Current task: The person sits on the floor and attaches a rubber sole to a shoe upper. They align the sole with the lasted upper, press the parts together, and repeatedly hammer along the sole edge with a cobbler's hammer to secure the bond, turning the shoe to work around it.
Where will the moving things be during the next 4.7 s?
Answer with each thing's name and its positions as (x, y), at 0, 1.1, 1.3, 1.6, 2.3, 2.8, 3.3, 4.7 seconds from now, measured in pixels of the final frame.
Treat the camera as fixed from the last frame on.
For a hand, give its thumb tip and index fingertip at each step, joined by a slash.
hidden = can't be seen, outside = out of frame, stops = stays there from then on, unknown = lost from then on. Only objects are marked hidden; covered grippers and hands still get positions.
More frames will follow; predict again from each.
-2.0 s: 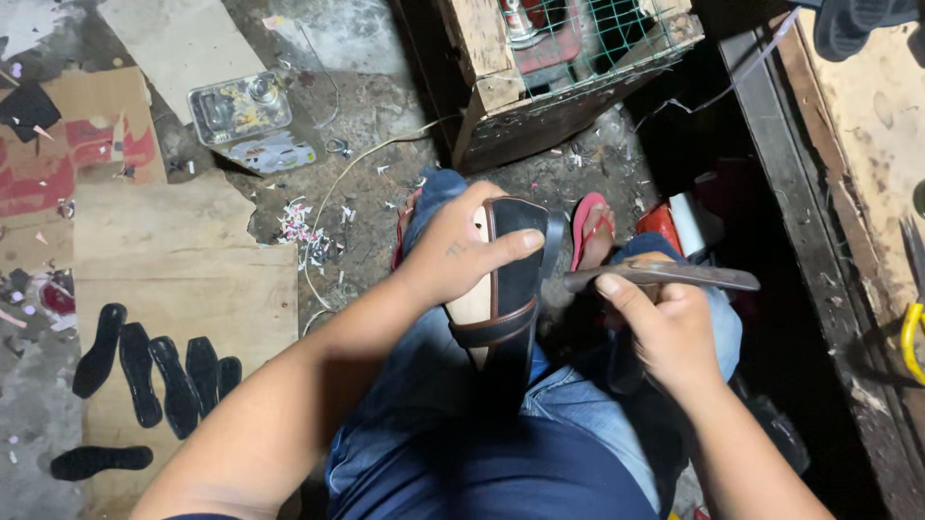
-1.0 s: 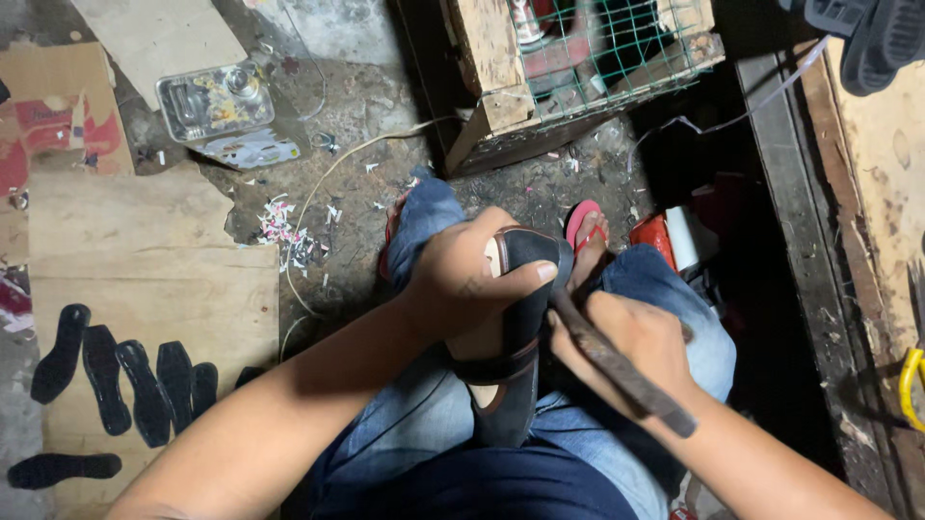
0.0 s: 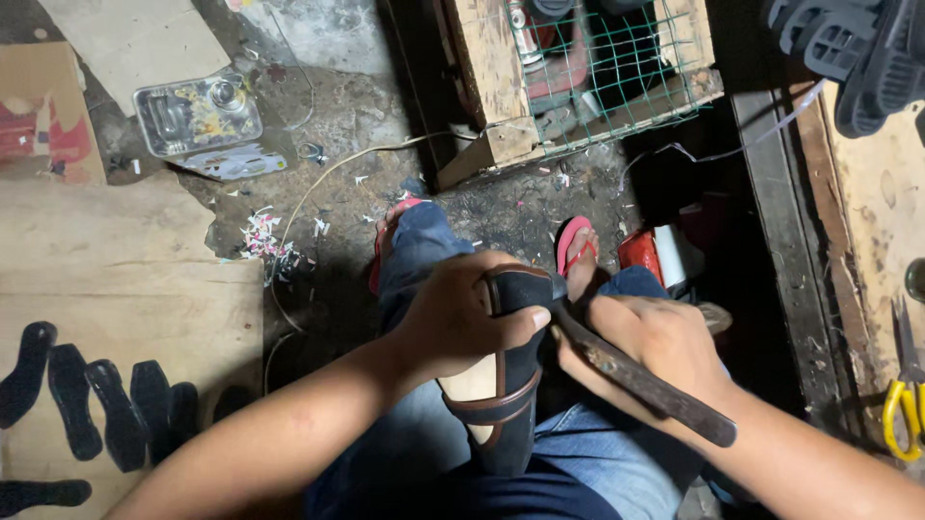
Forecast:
black strap shoe on a wooden last: (500, 373) (508, 378) (591, 407) (610, 450) (637, 504) (526, 445) (580, 377) (620, 360)
cobbler's hammer: (636, 378) (661, 312) (782, 464) outside outside outside outside (648, 515)
left hand: (535, 321)/(537, 284) (553, 357)/(540, 300) (609, 473)/(598, 363) (636, 506)/(629, 413) outside/(652, 495) (469, 424)/(526, 411) (562, 373)/(593, 383) (572, 344)/(565, 352)
right hand: (566, 346)/(610, 340) (602, 329)/(625, 335) (671, 445)/(707, 449) (648, 475)/(706, 511) outside outside outside (573, 482)/(614, 501)

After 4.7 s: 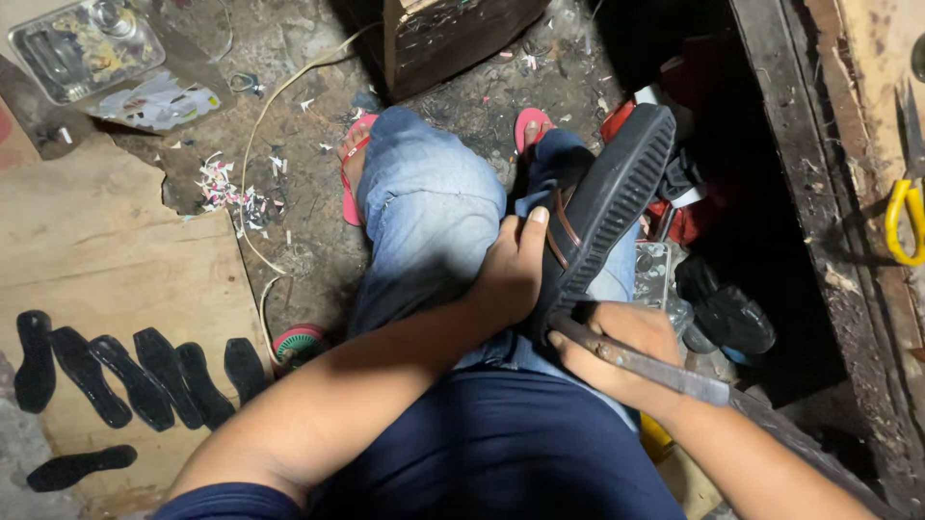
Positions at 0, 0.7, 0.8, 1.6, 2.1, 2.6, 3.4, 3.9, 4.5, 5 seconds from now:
black strap shoe on a wooden last: (596, 220) (598, 216) (595, 213) (585, 214) (559, 233) (571, 205) (573, 211) (406, 187) (391, 144) (419, 129)
cobbler's hammer: (633, 358) (629, 337) (639, 340) (629, 323) (676, 356) (635, 364) (638, 351) (594, 358) (544, 319) (542, 322)
left hand: (540, 210)/(539, 227) (540, 206)/(534, 229) (543, 201)/(537, 223) (536, 203)/(530, 222) (556, 265)/(566, 225) (564, 239)/(573, 198) (570, 227)/(576, 196) (421, 207)/(392, 151) (425, 182)/(396, 138) (452, 201)/(382, 140)
right hand: (555, 343)/(598, 352) (566, 321)/(593, 327) (570, 321)/(602, 328) (588, 306)/(615, 298) (606, 334)/(646, 347) (578, 328)/(604, 337) (578, 333)/(614, 331) (518, 322)/(561, 321) (485, 290)/(521, 287) (487, 300)/(521, 292)

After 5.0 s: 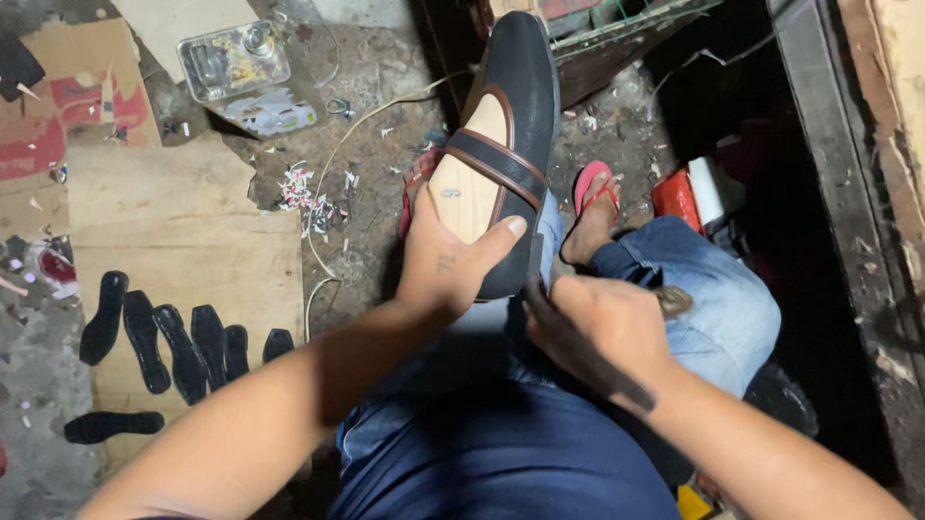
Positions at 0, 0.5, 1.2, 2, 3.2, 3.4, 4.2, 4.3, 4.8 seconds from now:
black strap shoe on a wooden last: (500, 162) (501, 165) (505, 188) (486, 257) (501, 286) (514, 291) (515, 286) (518, 286) (521, 292)
cobbler's hammer: (585, 351) (623, 333) (647, 300) (602, 386) (633, 343) (618, 327) (663, 351) (659, 349) (619, 415)
left hand: (518, 228)/(466, 167) (515, 233)/(475, 182) (526, 249)/(513, 187) (516, 205)/(483, 178) (531, 230)/(512, 205) (544, 252)/(507, 209) (552, 227)/(539, 201) (552, 227)/(539, 201) (569, 249)/(533, 210)
right hand: (536, 323)/(569, 320) (550, 309)/(591, 314) (581, 299)/(606, 288) (544, 366)/(582, 368) (557, 362)/(600, 365) (543, 362)/(583, 356) (604, 361)/(619, 355) (596, 365)/(614, 360) (577, 392)/(601, 381)

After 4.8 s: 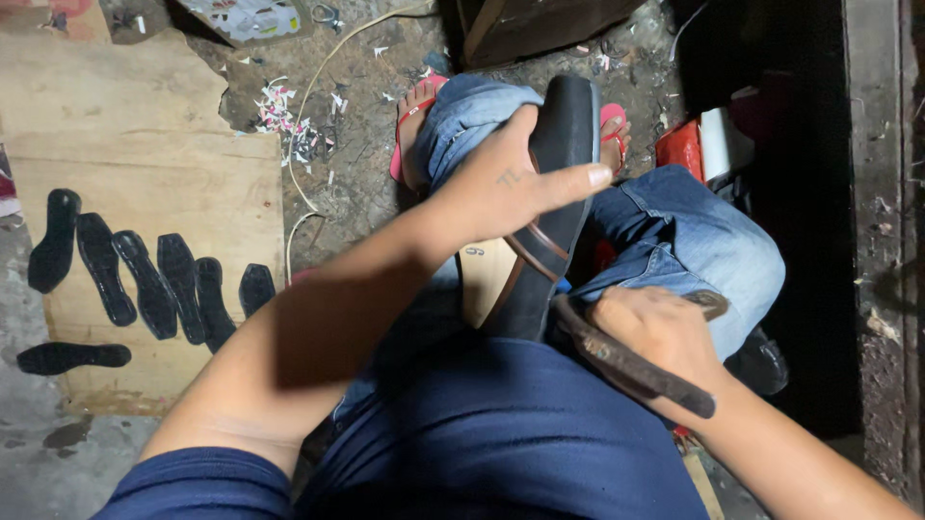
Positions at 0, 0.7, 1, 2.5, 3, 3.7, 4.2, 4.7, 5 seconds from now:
black strap shoe on a wooden last: (538, 228) (526, 186) (514, 177) (526, 172) (508, 212) (503, 244) (504, 241) stops
cobbler's hammer: (629, 361) (638, 334) (630, 317) (604, 315) (736, 302) (670, 375) (655, 349) (674, 316) (702, 343)
left hand: (602, 179)/(556, 138) (590, 118)/(560, 95) (569, 97)/(537, 79) (585, 108)/(520, 79) (557, 101)/(536, 108) (566, 185)/(525, 155) (562, 185)/(510, 148) (555, 173)/(516, 147) (550, 166)/(498, 152)
right hand: (586, 336)/(613, 326) (573, 313)/(611, 316) (564, 292)/(605, 298) (556, 284)/(589, 282) (704, 345)/(746, 262) (605, 374)/(606, 329) (588, 352)/(584, 315) (600, 338)/(591, 302) (631, 355)/(624, 308)

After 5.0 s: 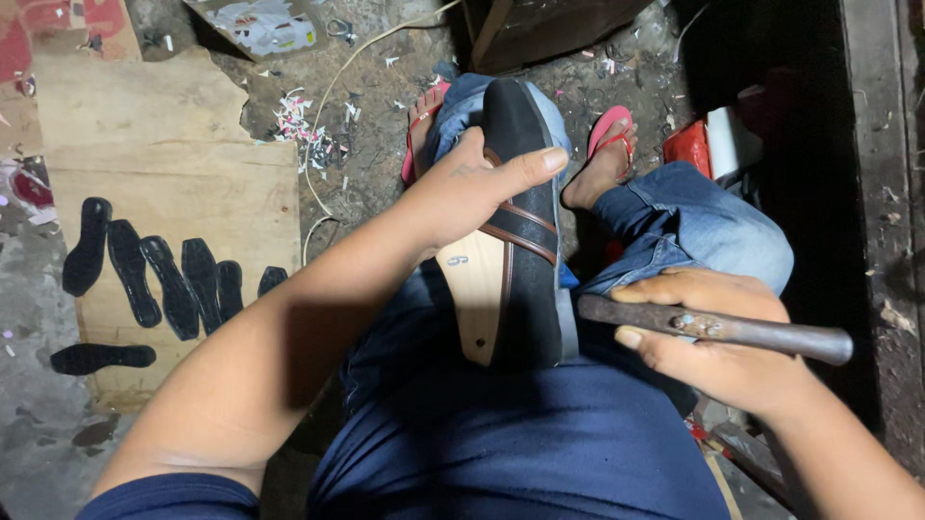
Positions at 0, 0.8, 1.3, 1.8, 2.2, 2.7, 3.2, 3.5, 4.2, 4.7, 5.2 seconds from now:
black strap shoe on a wooden last: (515, 231) (513, 235) (508, 204) (526, 215) (541, 213) (546, 201) (532, 203) (540, 207) (540, 199) (537, 190) (539, 186)
cobbler's hammer: (705, 326) (643, 335) (659, 256) (685, 242) (641, 204) (670, 268) (667, 219) (692, 184) (662, 240) (690, 140) (699, 82)
left hand: (552, 158)/(505, 150) (558, 175)/(491, 153) (555, 134)/(553, 98) (589, 135)/(555, 131) (604, 138)/(561, 124) (609, 89)/(577, 95) (579, 48)/(561, 76) (595, 47)/(569, 71) (554, 21)/(561, 72) (563, 25)/(567, 80) (597, 57)/(590, 58)
right hand: (636, 340)/(628, 295) (578, 335)/(577, 310) (654, 279)/(667, 249) (645, 264)/(637, 254) (610, 226)/(609, 240) (606, 272)/(625, 263) (606, 193)/(626, 202) (643, 171)/(651, 192) (589, 232)/(608, 237) (609, 148)/(627, 158) (629, 102)/(645, 120)

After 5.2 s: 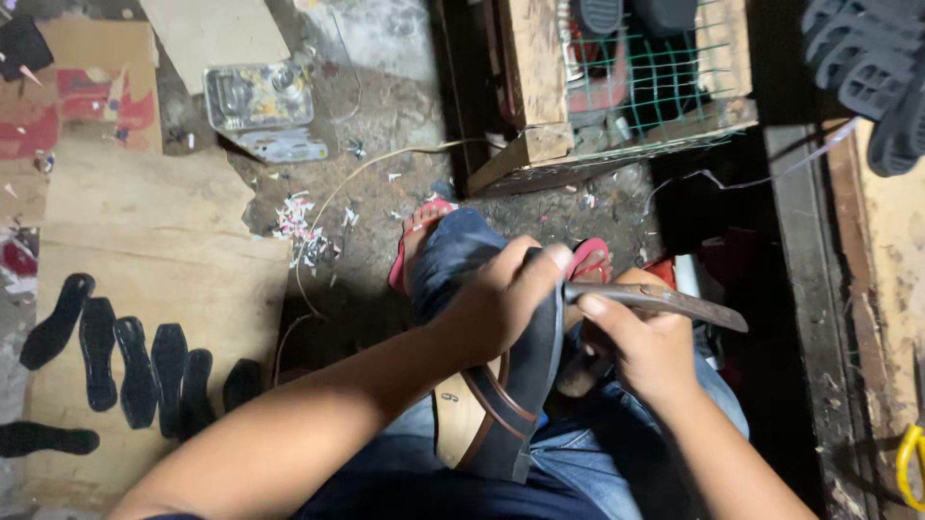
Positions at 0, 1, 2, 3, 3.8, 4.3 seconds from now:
black strap shoe on a wooden last: (509, 376) (617, 503) (606, 446) (567, 389) (577, 416) (580, 417)
cobbler's hammer: (653, 299) outside outside (722, 469) (717, 472) (692, 393)
left hand: (566, 278)/(562, 264) outside/(662, 464) (592, 480)/(622, 418) (590, 459)/(617, 427) (593, 343)/(580, 329) (593, 340)/(582, 327)
right hand: (594, 304)/(608, 317) outside outside (636, 469)/(658, 480) (638, 476)/(652, 478) (615, 420)/(632, 422)

